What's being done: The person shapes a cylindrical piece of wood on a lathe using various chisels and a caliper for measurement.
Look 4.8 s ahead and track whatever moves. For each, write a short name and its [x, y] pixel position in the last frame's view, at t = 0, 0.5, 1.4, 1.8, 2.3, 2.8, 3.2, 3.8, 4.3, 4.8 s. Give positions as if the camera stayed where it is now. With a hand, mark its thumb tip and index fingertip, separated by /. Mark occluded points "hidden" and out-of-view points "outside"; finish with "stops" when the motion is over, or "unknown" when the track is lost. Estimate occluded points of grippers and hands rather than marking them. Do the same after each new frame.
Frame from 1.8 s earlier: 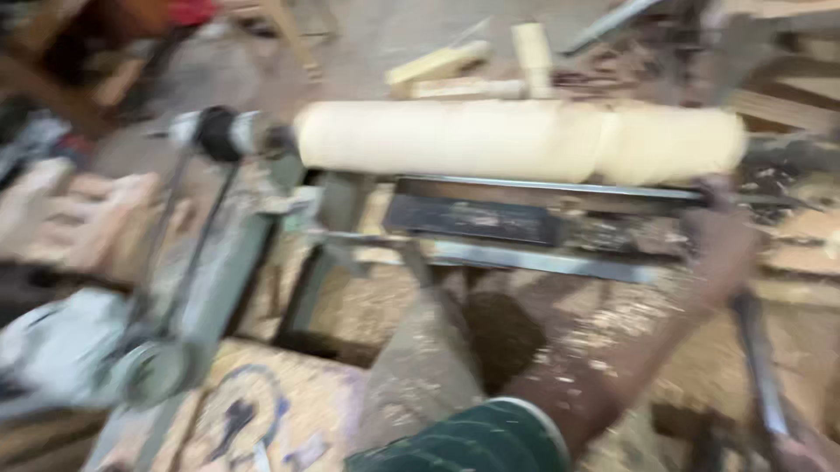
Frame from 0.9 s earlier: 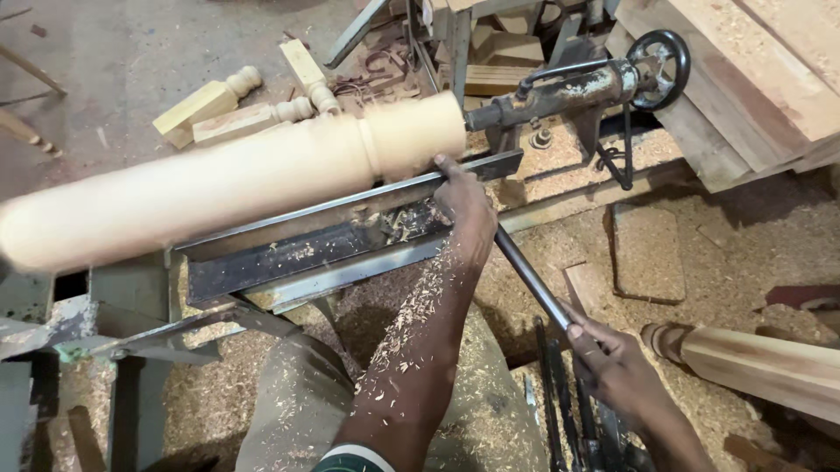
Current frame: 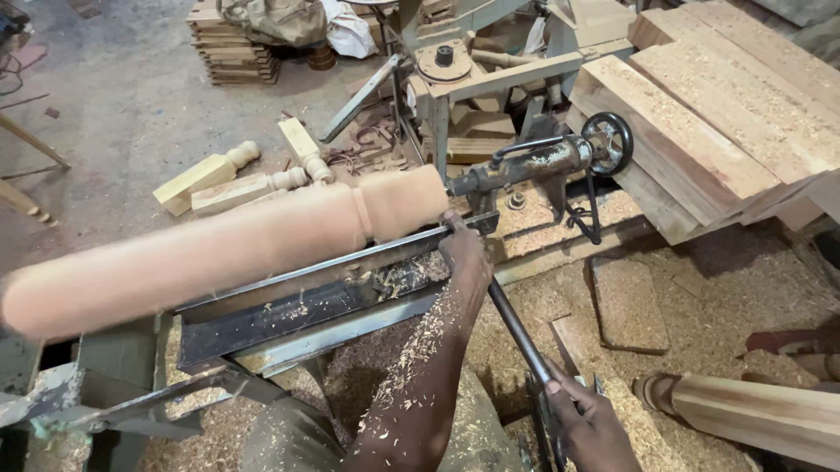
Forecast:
long steel turning gouge: [517, 330] [530, 318] [528, 325] [522, 319] [517, 327] [527, 323] [526, 327] [526, 323] [499, 345] [466, 362]
left hand: [446, 210]/[475, 234] [430, 215]/[462, 229] [439, 215]/[469, 233] [420, 217]/[448, 234] [430, 211]/[461, 231] [445, 208]/[470, 231] [443, 207]/[471, 228] [443, 208]/[472, 230] [420, 227]/[451, 249] [392, 233]/[424, 257]
right hand: [551, 388]/[539, 374] [573, 361]/[563, 360] [569, 380]/[560, 370] [565, 367]/[555, 362] [552, 380]/[552, 369] [560, 376]/[558, 364] [554, 382]/[553, 368] [560, 381]/[557, 371] [533, 399]/[531, 382] [496, 420]/[490, 392]

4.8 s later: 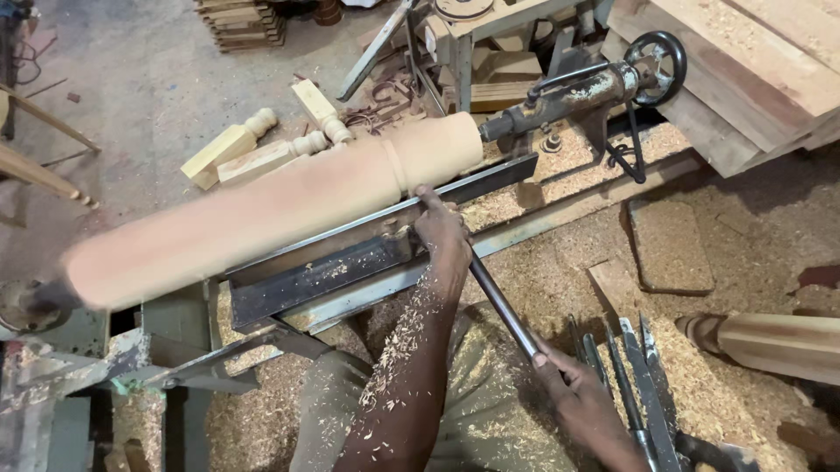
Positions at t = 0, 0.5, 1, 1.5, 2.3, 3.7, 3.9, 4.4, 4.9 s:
long steel turning gouge: [504, 309] [512, 304] [504, 299] [508, 302] [526, 298] [515, 293] [525, 294] [520, 293] [509, 294]
left hand: [418, 187]/[453, 209] [432, 181]/[464, 204] [412, 190]/[446, 204] [422, 180]/[452, 202] [443, 175]/[477, 198] [423, 182]/[456, 199] [433, 176]/[464, 199] [425, 184]/[455, 206] [412, 188]/[433, 207]
right hand: [539, 363]/[530, 337] [546, 363]/[540, 337] [547, 354]/[539, 331] [544, 361]/[541, 339] [561, 359]/[552, 334] [556, 349]/[545, 327] [565, 352]/[557, 332] [566, 348]/[559, 331] [553, 352]/[549, 336]

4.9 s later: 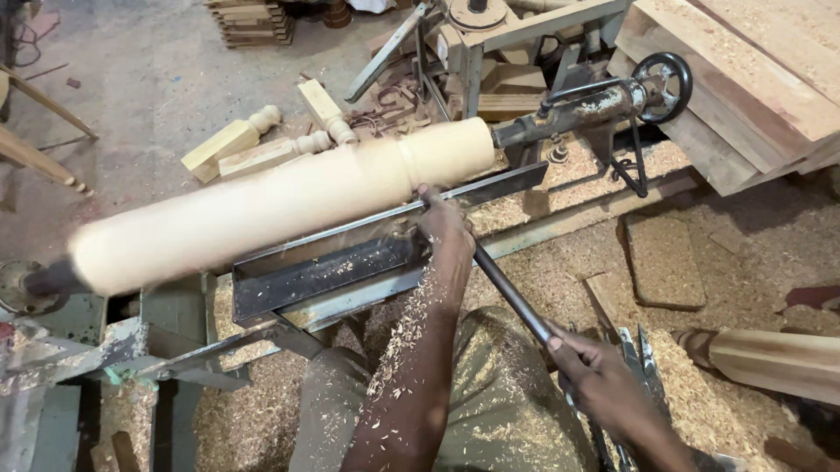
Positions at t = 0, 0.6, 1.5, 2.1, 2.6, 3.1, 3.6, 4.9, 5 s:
long steel turning gouge: [512, 295] [514, 299] [516, 297] [523, 298] [512, 297] [513, 300] [524, 291] [494, 300] [495, 300]
left hand: [420, 187]/[439, 207] [432, 182]/[461, 204] [428, 180]/[438, 206] [434, 182]/[457, 204] [420, 184]/[445, 205] [433, 182]/[462, 199] [436, 179]/[461, 204] [423, 176]/[451, 201] [433, 175]/[460, 201]
right hand: [554, 352]/[549, 337] [551, 357]/[545, 341] [552, 356]/[549, 336] [562, 352]/[556, 340] [554, 352]/[550, 344] [545, 361]/[546, 339] [562, 348]/[556, 335] [523, 367]/[519, 333] [523, 370]/[520, 336]

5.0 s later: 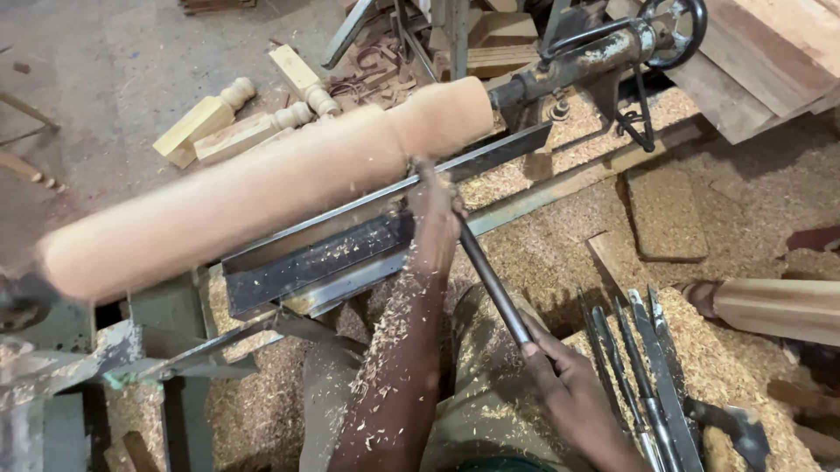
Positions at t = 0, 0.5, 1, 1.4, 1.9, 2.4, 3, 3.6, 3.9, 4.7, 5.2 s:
long steel turning gouge: [495, 286] [518, 285] [529, 284] [533, 279] [534, 276] [531, 278] [542, 274] [550, 267] [549, 264] [529, 275] [541, 272]
left hand: [419, 154]/[451, 180] [438, 151]/[469, 180] [445, 150]/[477, 179] [452, 146]/[486, 173] [430, 157]/[464, 177] [435, 153]/[466, 178] [446, 148]/[482, 172] [445, 150]/[482, 171] [433, 156]/[468, 176] [425, 160]/[461, 183] [438, 154]/[478, 175]
right hand: [529, 358]/[523, 321] [552, 352]/[543, 323] [560, 350]/[549, 317] [569, 339]/[562, 313] [576, 330]/[566, 307] [569, 338]/[557, 307] [583, 337]/[572, 311] [596, 326]/[586, 305] [604, 317]/[591, 303] [578, 335]/[568, 319] [589, 335]/[573, 310]

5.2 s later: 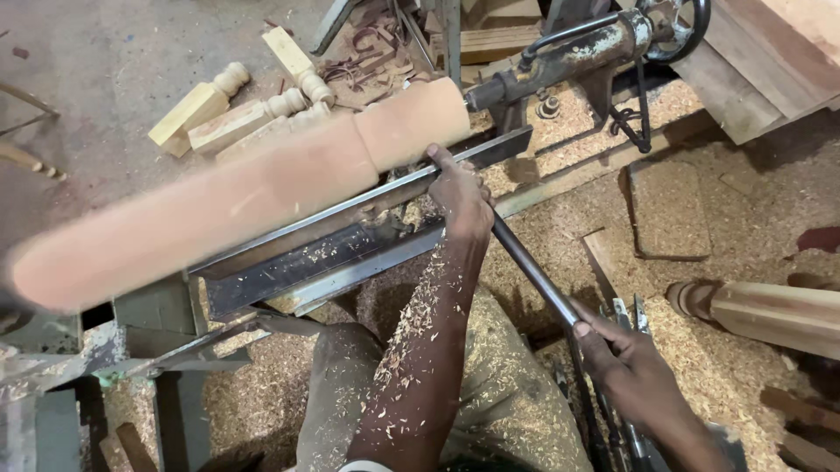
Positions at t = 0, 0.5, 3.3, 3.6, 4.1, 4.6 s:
turning chisel with shiny ferrule: hidden hidden hidden hidden [594, 372] [641, 411]
left hand: [431, 148]/[473, 171] [436, 148]/[468, 167] [536, 159]/[519, 152] [518, 227]/[499, 213] [509, 261]/[487, 240] [525, 382]/[520, 335]
right hand: [584, 339]/[570, 311] [578, 335]/[570, 308] [616, 191]/[624, 189] [615, 378]/[615, 372] [572, 310]/[579, 309] [655, 337]/[661, 320]

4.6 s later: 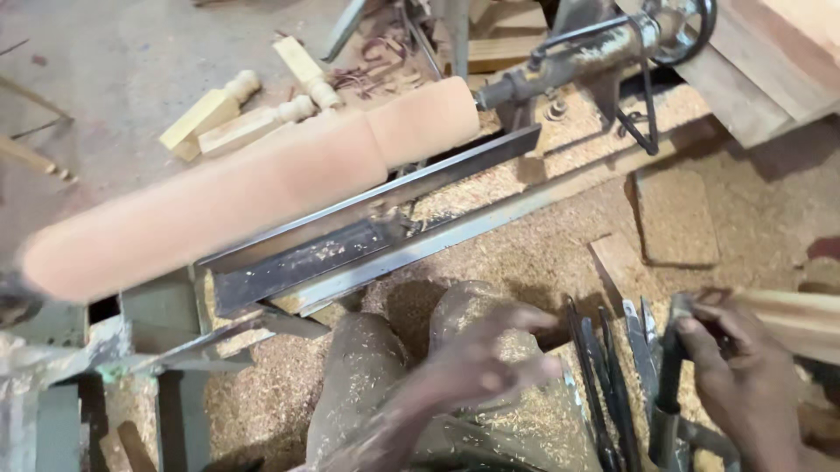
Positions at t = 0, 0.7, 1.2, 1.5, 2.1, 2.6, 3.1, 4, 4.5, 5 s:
turning chisel with shiny ferrule: [667, 400] [472, 277] [463, 265] [471, 261] [473, 258] [467, 262] [478, 257] [463, 264] [469, 260] [476, 255]
left hand: [559, 361]/[548, 320] [440, 190]/[462, 208] [414, 165]/[446, 192] [424, 159]/[454, 188] [410, 160]/[444, 185] [415, 159]/[448, 185] [426, 154]/[456, 179] [407, 164]/[442, 188] [421, 156]/[451, 184] [425, 152]/[455, 179]
right hand: [681, 327]/[686, 311] [486, 312]/[487, 272] [476, 292]/[479, 266] [484, 285]/[483, 258] [484, 278]/[483, 250] [476, 281]/[479, 257] [488, 275]/[490, 251] [469, 287]/[475, 257] [471, 281]/[479, 253] [478, 274]/[485, 247]

